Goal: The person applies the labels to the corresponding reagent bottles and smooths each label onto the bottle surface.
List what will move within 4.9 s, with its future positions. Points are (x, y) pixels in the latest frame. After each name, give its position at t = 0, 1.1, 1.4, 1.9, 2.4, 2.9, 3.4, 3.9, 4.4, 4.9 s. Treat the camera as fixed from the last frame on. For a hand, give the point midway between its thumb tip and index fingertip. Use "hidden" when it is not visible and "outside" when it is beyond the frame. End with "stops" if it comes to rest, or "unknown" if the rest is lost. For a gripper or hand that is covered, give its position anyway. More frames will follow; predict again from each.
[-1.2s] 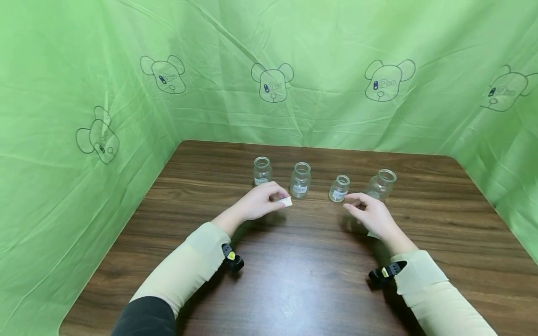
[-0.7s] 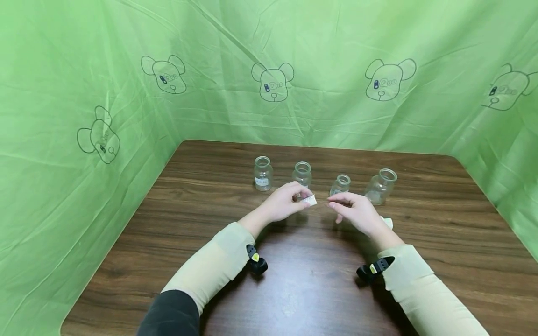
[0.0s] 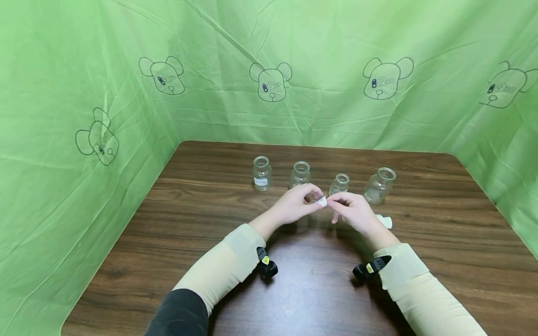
white adhesive label: (323, 202) (328, 200) (329, 200) (325, 201) (322, 199) (325, 199) (333, 201) (352, 201) (356, 200) (361, 203)
label backing paper: (323, 202) (328, 200) (331, 201) (336, 203) (363, 214) (379, 226) (377, 228) stops
left hand: (323, 202) (328, 204) (329, 203) (317, 201) (313, 199) (316, 199) (325, 199) (347, 204) (355, 207) (354, 201)
right hand: (328, 204) (329, 203) (329, 204) (347, 206) (374, 215) (392, 226) (388, 217) (354, 204) (360, 205) (368, 205)

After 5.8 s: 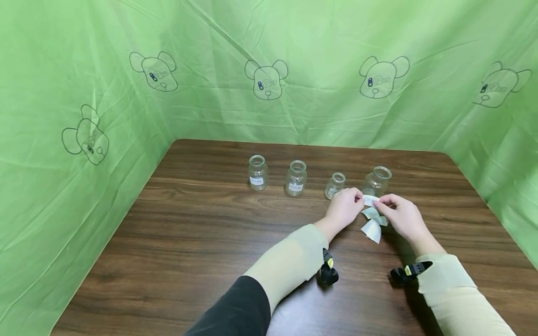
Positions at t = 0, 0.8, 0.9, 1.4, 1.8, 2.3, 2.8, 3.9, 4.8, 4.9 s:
left hand: (364, 200) (368, 197) (369, 197) (370, 196) (370, 195) (370, 194) (372, 181) (373, 187) stops
right hand: (378, 204) (383, 198) (384, 199) (384, 197) (385, 196) (387, 195) (386, 185) (383, 191) stops

